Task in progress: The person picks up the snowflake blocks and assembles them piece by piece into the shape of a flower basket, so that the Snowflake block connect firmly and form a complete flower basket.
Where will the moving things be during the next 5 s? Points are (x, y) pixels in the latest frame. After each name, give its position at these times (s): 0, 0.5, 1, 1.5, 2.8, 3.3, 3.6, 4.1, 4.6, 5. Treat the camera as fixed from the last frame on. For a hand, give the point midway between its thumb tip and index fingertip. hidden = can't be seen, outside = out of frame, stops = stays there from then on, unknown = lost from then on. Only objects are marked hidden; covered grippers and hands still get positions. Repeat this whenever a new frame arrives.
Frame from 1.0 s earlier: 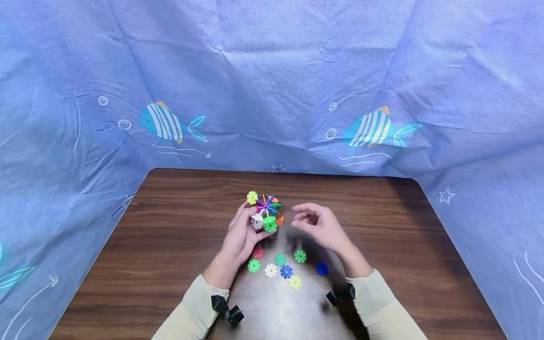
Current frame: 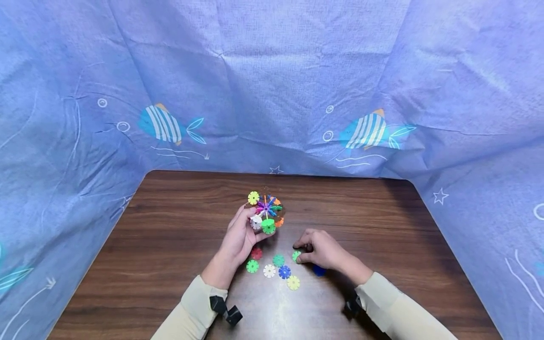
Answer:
bright green snowflake block: (298, 256) (297, 251) (298, 248) (295, 206) (290, 211) (289, 213) (288, 213) (287, 211) (281, 209) (279, 210)
left hand: (257, 206) (258, 208) (258, 208) (261, 208) (266, 211) (267, 212) (260, 210) (260, 204) (256, 206) (252, 206)
right hand: (294, 257) (295, 254) (297, 250) (296, 211) (292, 211) (290, 214) (290, 212) (288, 211) (293, 216) (313, 244)

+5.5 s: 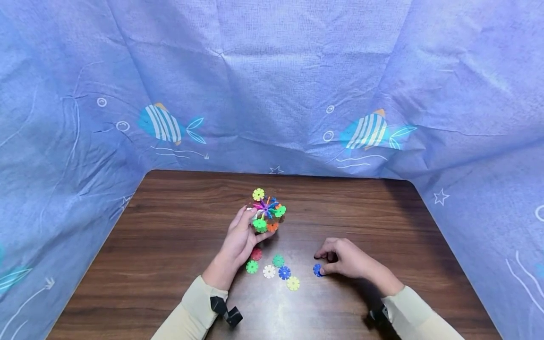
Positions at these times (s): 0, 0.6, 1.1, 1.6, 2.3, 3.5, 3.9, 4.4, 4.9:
multicolored snowflake block basket: (268, 212) (268, 212) (271, 214) (273, 215) (276, 217) (275, 215) (278, 217) (273, 213) (291, 214)
bright green snowflake block: (280, 212) (280, 212) (284, 216) (285, 218) (290, 221) (290, 220) (292, 224) (285, 215) (306, 216)
blue snowflake block: (319, 270) (316, 266) (311, 237) (295, 204) (293, 209) (291, 209) (293, 211) (285, 204) (304, 203)
left hand: (256, 206) (255, 206) (253, 210) (258, 211) (266, 210) (266, 209) (269, 210) (259, 207) (279, 207)
right hand: (318, 267) (317, 268) (312, 239) (297, 203) (295, 206) (292, 207) (294, 209) (293, 206) (309, 209)

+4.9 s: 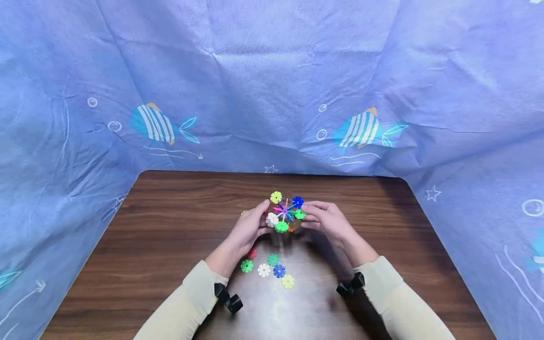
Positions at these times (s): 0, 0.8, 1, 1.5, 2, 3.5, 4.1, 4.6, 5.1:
multicolored snowflake block basket: (285, 212) (318, 212) stops
bright green snowflake block: (299, 214) (330, 209) stops
blue snowflake block: (298, 202) (326, 199) stops
yellow snowflake block: hidden (246, 215) (246, 215) (246, 215) hidden (246, 215) (248, 202) (262, 205) (264, 210)
teal green snowflake block: (273, 259) (273, 259) (273, 259) (273, 259) (273, 259) (272, 258) (272, 233) (277, 207) (276, 212)
left hand: (273, 206) (304, 209) (306, 209) (306, 211) (275, 195) (243, 214) (245, 202) (259, 204) (262, 210)
right hand: (302, 207) (333, 202) (334, 202) (332, 205) (330, 193) (272, 261) (272, 235) (278, 204) (279, 208)

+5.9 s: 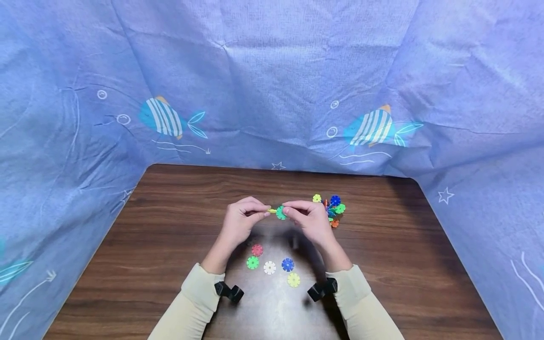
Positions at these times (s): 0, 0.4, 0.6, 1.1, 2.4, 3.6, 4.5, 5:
yellow snowflake block: (272, 211) (275, 214) (277, 214) (266, 206) (267, 210) (269, 213) (235, 208) (238, 214)
teal green snowflake block: (281, 212) (281, 216) (282, 215) (275, 203) (272, 201) (277, 210) hidden hidden
blue snowflake block: (287, 264) (287, 264) (287, 264) (287, 264) (281, 209) (286, 205) (254, 204) (251, 201)
left hand: (269, 211) (274, 215) (275, 216) (265, 207) (266, 208) (271, 208) (253, 202) (248, 198)
right hand: (283, 209) (282, 211) (283, 210) (287, 236) (284, 209) (288, 205) (259, 215) (240, 225)

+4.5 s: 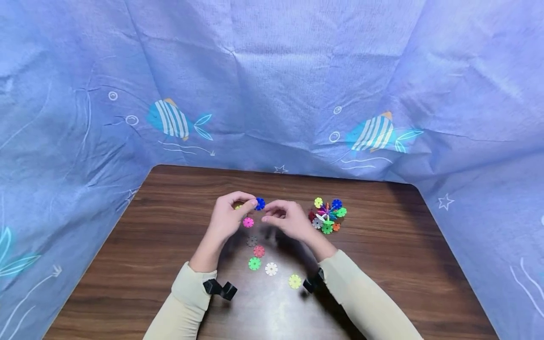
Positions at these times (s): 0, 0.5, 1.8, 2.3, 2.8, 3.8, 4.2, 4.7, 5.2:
yellow snowflake block: (240, 208) (242, 214) (257, 219) (255, 216) (253, 212) (245, 212) (247, 213) (247, 213) (252, 214)
blue snowflake block: (259, 203) (256, 201) (271, 207) (274, 210) (276, 210) (257, 197) (259, 198) (259, 198) (263, 200)
pink snowflake block: (248, 222) (248, 222) (282, 213) (281, 215) (281, 214) (267, 198) (268, 199) (268, 199) (273, 201)
brown snowflake block: (252, 242) (252, 242) (252, 242) hidden hidden (252, 240) (252, 239) (265, 217) (284, 203)
left hand: (257, 202) (252, 199) (266, 205) (271, 210) (272, 209) (253, 196) (254, 197) (254, 197) (259, 200)
right hand: (262, 216) (243, 225) (283, 211) (282, 214) (282, 214) (249, 239) (251, 239) (265, 217) (286, 204)

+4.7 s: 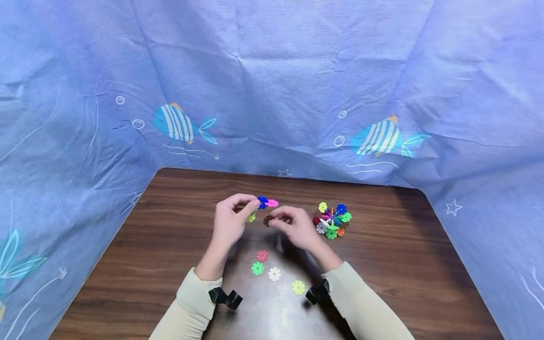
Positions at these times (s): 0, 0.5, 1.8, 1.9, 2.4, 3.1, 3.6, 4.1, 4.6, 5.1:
yellow snowflake block: (251, 217) (255, 219) (259, 222) (259, 222) (254, 216) (254, 217) (253, 218) (256, 222) (264, 230) (269, 236)
teal green snowflake block: hidden hidden hidden hidden (254, 209) (256, 210) (255, 210) (257, 214) (264, 222) (269, 228)
blue snowflake block: (263, 202) (267, 205) (271, 208) (271, 208) (261, 200) (262, 201) (260, 201) (260, 203) (266, 212) (270, 217)
brown snowflake block: (269, 221) (288, 208) (290, 210) (289, 210) (282, 198) (281, 197) (280, 196) (278, 198) (281, 204) (285, 208)
red snowflake block: (263, 256) (263, 256) (263, 256) (263, 256) (263, 256) (262, 256) (263, 250) (270, 235) (293, 204) (294, 205)
left hand: (258, 201) (263, 204) (269, 208) (268, 207) (257, 200) (257, 201) (256, 200) (257, 200) (265, 206) (272, 210)
right hand: (269, 221) (290, 208) (289, 210) (290, 209) (274, 231) (263, 256) (262, 252) (269, 237) (295, 204) (294, 207)

